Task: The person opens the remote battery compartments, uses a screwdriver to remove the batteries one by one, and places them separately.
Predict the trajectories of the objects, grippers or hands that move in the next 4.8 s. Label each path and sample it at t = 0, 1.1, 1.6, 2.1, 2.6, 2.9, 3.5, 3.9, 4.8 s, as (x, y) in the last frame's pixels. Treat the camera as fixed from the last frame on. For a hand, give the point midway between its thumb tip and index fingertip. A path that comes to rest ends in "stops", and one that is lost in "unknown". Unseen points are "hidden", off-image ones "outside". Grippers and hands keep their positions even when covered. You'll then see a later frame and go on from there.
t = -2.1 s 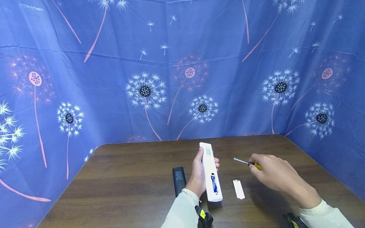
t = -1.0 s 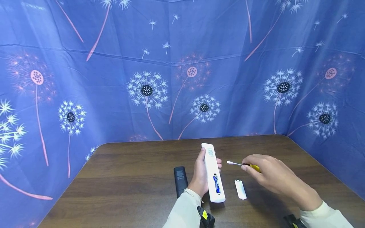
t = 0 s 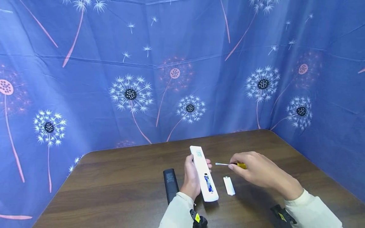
yellow-handled screwdriver: (241, 165) (234, 177) (233, 180) (232, 181) (232, 182) (229, 182) stops
right hand: (234, 169) (231, 184) (228, 188) stops

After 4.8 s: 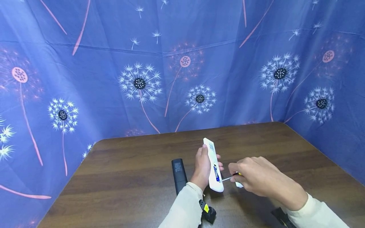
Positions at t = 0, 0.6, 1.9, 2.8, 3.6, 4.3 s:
yellow-handled screwdriver: (238, 174) (240, 174) (242, 173) (246, 172) stops
blue and silver battery: (217, 174) (217, 173) (220, 173) (222, 173) (225, 175) (230, 199)
left hand: (210, 147) (210, 146) (211, 148) (213, 150) (216, 152) (217, 151)
right hand: (238, 182) (238, 182) (240, 180) (244, 179) (248, 181) (247, 181)

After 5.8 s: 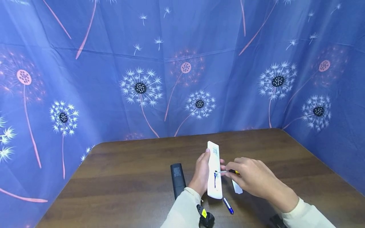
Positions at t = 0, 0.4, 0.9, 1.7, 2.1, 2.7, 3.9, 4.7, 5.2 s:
right hand: (230, 175) (229, 177) (232, 179) (233, 179) (234, 179) (233, 178) (236, 177) stops

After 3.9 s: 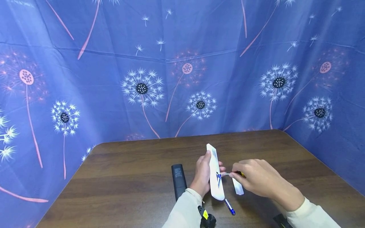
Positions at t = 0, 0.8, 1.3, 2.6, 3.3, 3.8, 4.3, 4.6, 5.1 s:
blue and silver battery: (219, 179) (220, 179) (221, 180) (225, 183) (248, 224) (248, 224) (248, 224) hidden hidden

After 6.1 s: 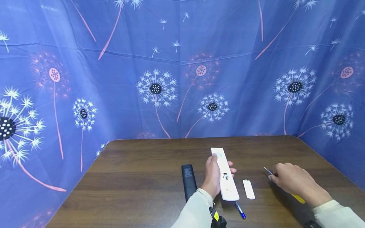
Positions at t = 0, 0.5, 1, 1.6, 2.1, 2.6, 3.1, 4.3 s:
white remote control: (225, 174) (224, 173) (224, 173) (225, 175) (225, 176) (226, 176) (226, 177) (217, 179)
yellow-handled screwdriver: (285, 186) (287, 192) (288, 193) stops
left hand: (221, 156) (220, 155) (220, 154) (222, 158) (227, 158) (231, 159) (229, 161) (218, 158)
right hand: (280, 181) (286, 183) (287, 182) (286, 183) (279, 183) (269, 187) (264, 187) (262, 190)

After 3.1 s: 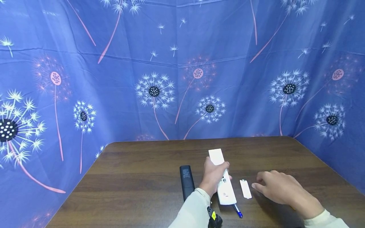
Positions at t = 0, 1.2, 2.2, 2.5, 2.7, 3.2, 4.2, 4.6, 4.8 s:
white remote control: (222, 177) (214, 178) (224, 189) stops
left hand: (226, 161) (215, 158) (229, 176) (231, 178) (230, 177) (228, 170) (196, 158) stops
right hand: (260, 186) (258, 189) (261, 190) (261, 191) (261, 191) (260, 190) (259, 189) (245, 184) (231, 180)

